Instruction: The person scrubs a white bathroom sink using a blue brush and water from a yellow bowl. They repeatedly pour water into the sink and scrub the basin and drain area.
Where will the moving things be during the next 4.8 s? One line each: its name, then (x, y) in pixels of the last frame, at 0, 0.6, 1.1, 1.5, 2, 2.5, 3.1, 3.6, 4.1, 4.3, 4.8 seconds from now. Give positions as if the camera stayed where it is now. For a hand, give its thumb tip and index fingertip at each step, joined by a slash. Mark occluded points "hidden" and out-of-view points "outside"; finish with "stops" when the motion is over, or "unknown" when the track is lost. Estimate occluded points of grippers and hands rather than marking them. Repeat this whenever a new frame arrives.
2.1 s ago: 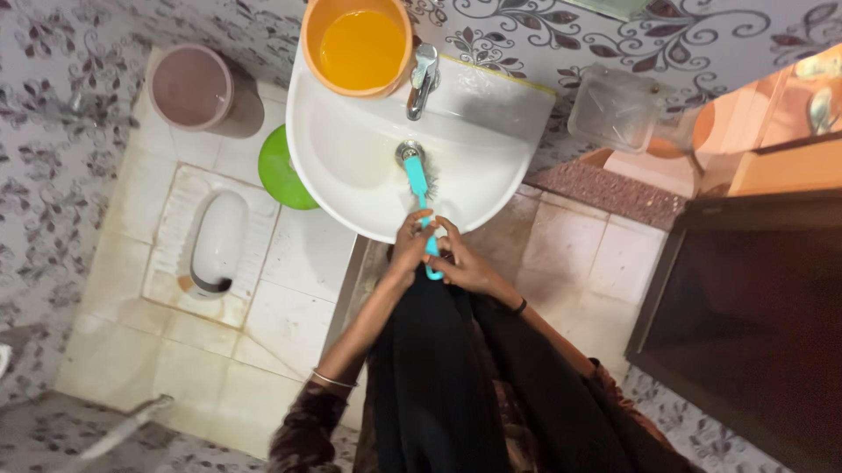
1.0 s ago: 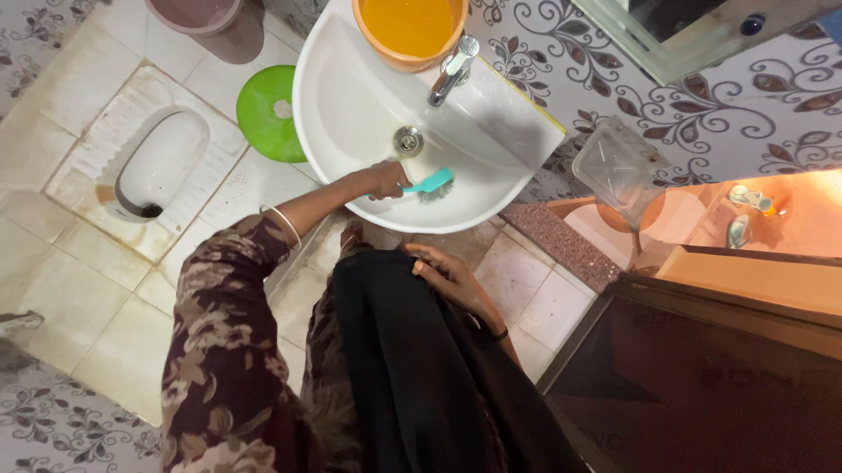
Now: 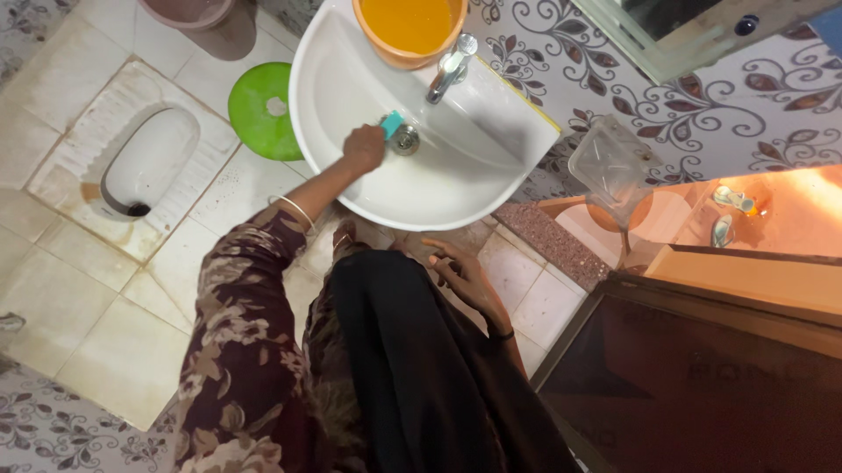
turquoise scrub brush: (385, 131) (413, 127) (399, 124) (405, 125) (393, 151) (424, 145) (323, 71) (359, 91) (366, 105) (399, 170) (385, 170)
left hand: (374, 147)/(376, 147) (401, 145)/(400, 145) (378, 129)/(382, 132) (388, 137)/(389, 136) (382, 162)/(385, 157) (414, 166)/(419, 153) (317, 102)/(321, 98) (348, 104)/(349, 108) (345, 121)/(346, 121) (381, 167)/(385, 170) (363, 172)/(364, 172)
right hand: (430, 259)/(424, 239) (437, 260)/(431, 238) (437, 261)/(434, 240) (438, 262)/(433, 242) (441, 262)/(437, 243) (443, 262)/(441, 242) (461, 263)/(459, 245) (450, 267)/(449, 248) (460, 266)/(457, 247) (460, 268)/(458, 249) (459, 256)/(457, 235)

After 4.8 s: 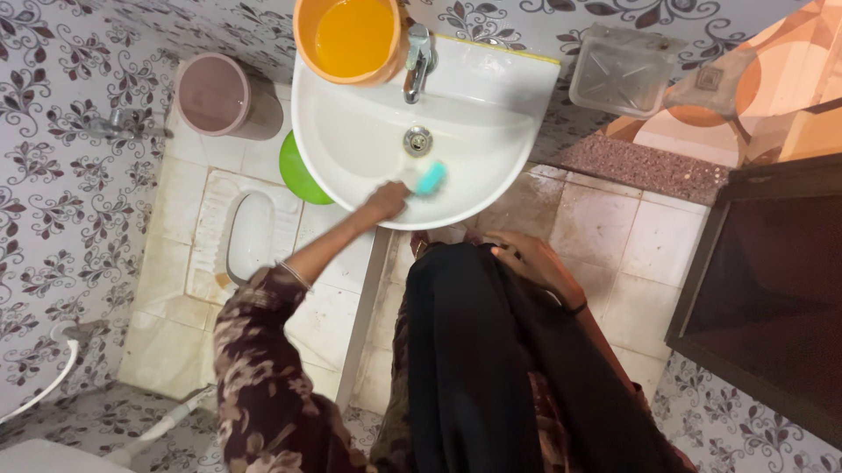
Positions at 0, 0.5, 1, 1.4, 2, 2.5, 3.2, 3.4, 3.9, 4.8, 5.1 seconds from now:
turquoise scrub brush: (417, 191) (380, 187) (396, 180) (378, 165) (333, 149) (334, 166) (428, 142) (383, 196) (426, 165) (433, 142) (418, 169)
left hand: (399, 201)/(400, 201) (373, 206)/(373, 192) (400, 202)/(393, 178) (396, 195)/(388, 178) (345, 182)/(350, 175) (332, 182)/(336, 172) (365, 203)/(365, 187) (360, 204)/(365, 188) (367, 206)/(372, 188) (359, 203)/(366, 186) (359, 206)/(365, 188)
right hand: (493, 252)/(486, 231) (450, 251)/(451, 242) (400, 221)/(402, 193) (393, 218)/(391, 187) (347, 170)/(355, 162) (359, 179)/(368, 180) (439, 158)/(445, 158) (409, 190)/(423, 194) (434, 158)/(439, 154) (446, 152)/(450, 154) (434, 180)/(436, 175)

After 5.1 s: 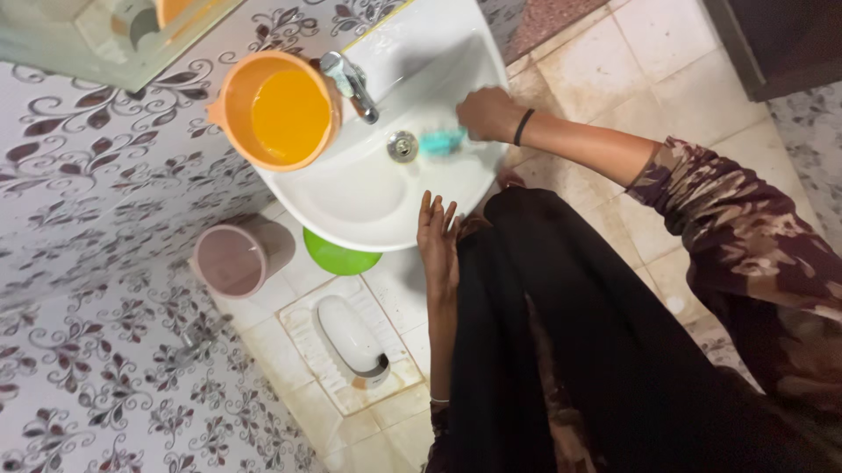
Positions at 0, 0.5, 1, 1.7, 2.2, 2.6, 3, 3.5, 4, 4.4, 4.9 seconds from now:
turquoise scrub brush: (454, 138) (448, 140) (437, 177) (391, 180) (350, 162) (354, 177) (360, 186) (414, 190) (423, 165) (406, 162) (435, 167)
left hand: (439, 212)/(427, 194) (436, 213)/(428, 199) (436, 206)/(422, 192) (396, 200)/(390, 195) (354, 185)/(361, 186) (350, 188)/(351, 188) (354, 198)/(350, 192) (397, 197)/(397, 195) (415, 188)/(415, 183) (404, 179)/(403, 177) (427, 192)/(425, 186)
right hand: (477, 134)/(473, 128) (470, 146)/(473, 147) (466, 179)/(460, 168) (453, 247)/(435, 235) (473, 233)/(453, 224) (480, 240)/(463, 232) (487, 243)/(468, 235) (477, 254)/(461, 243) (474, 258)/(460, 248) (475, 261)/(461, 252) (471, 253)/(458, 243)

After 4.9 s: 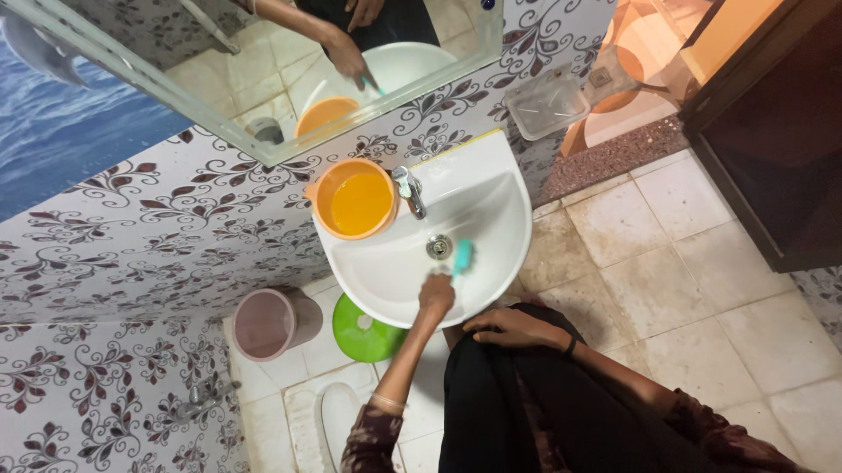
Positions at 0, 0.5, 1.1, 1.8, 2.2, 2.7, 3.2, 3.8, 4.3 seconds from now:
turquoise scrub brush: (458, 267) (457, 248) (481, 231) (472, 290) (484, 285) (410, 296) (509, 217) (493, 262) (495, 222)
left hand: (447, 287)/(446, 281) (456, 268)/(454, 264) (473, 257)/(474, 240) (446, 311)/(457, 297) (460, 306)/(467, 292) (397, 316)/(397, 318) (506, 236)/(504, 224) (489, 278)/(489, 275) (492, 246)/(494, 237)
right hand: (474, 339)/(464, 329) (474, 335)/(462, 327) (470, 338)/(458, 328) (480, 336)/(470, 329) (491, 335)/(479, 327) (510, 311)/(499, 301) (532, 256)/(515, 243) (588, 226)/(569, 213) (601, 205)/(583, 195)

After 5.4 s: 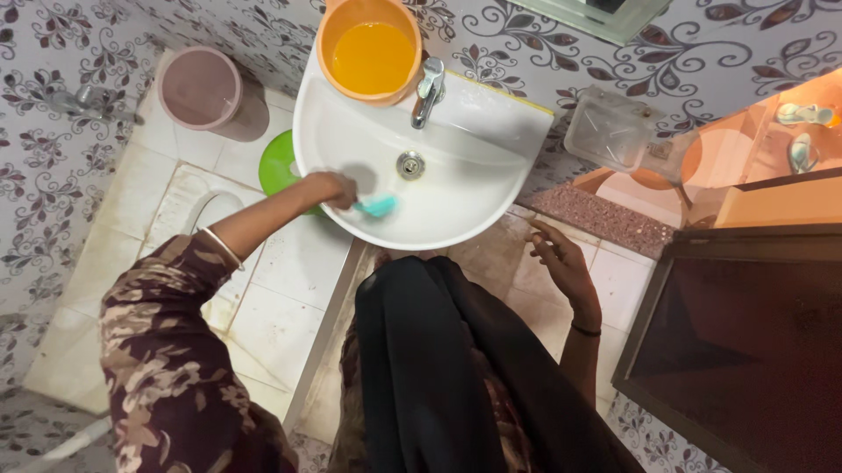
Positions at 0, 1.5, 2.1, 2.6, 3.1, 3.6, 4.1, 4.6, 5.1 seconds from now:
turquoise scrub brush: (366, 208) (351, 143) (412, 217) (441, 206) (415, 202) (420, 179) (410, 195) (385, 190) (351, 187)
left hand: (347, 201)/(352, 197) (339, 161)/(339, 163) (386, 224)/(403, 216) (413, 220)/(421, 211) (405, 219)/(408, 214) (411, 195)/(414, 193) (395, 212)/(403, 208) (368, 208)/(380, 204) (337, 185)/(337, 184)
right hand: (537, 240)/(533, 220) (503, 257)/(498, 237) (495, 254)/(490, 235) (499, 259)/(492, 239) (472, 252)/(469, 232) (457, 242)/(457, 221) (451, 246)/(450, 227) (432, 238)/(432, 220) (370, 206)/(367, 188)

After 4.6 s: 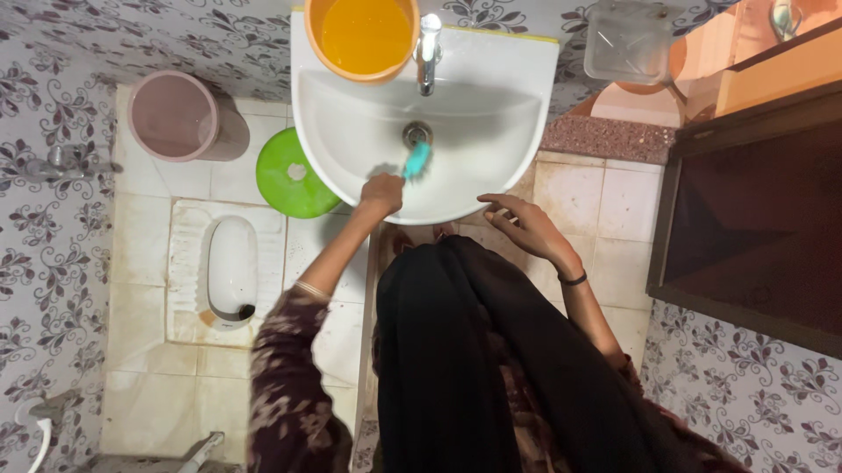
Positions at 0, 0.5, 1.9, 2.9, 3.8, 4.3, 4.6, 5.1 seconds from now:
turquoise scrub brush: (408, 172) (374, 178) (351, 159) (322, 181) (331, 185) (376, 198) (382, 203) (371, 201)
orange plastic mug: (363, 30) (363, 30) (363, 30) (324, 34) (413, 98) (460, 137) (456, 142) (462, 155)
left hand: (396, 196)/(406, 187) (360, 180)/(358, 179) (340, 170)/(341, 170) (313, 195)/(315, 198) (295, 202)/(321, 190) (349, 207)/(371, 195) (358, 212)/(380, 200) (341, 216)/(356, 204)
right hand: (490, 218)/(484, 198) (421, 201)/(411, 182) (361, 157)/(354, 140) (348, 14)/(359, 10) (448, 79)/(454, 74) (497, 119)/(505, 113) (494, 125)/(502, 118) (502, 137)/(509, 126)

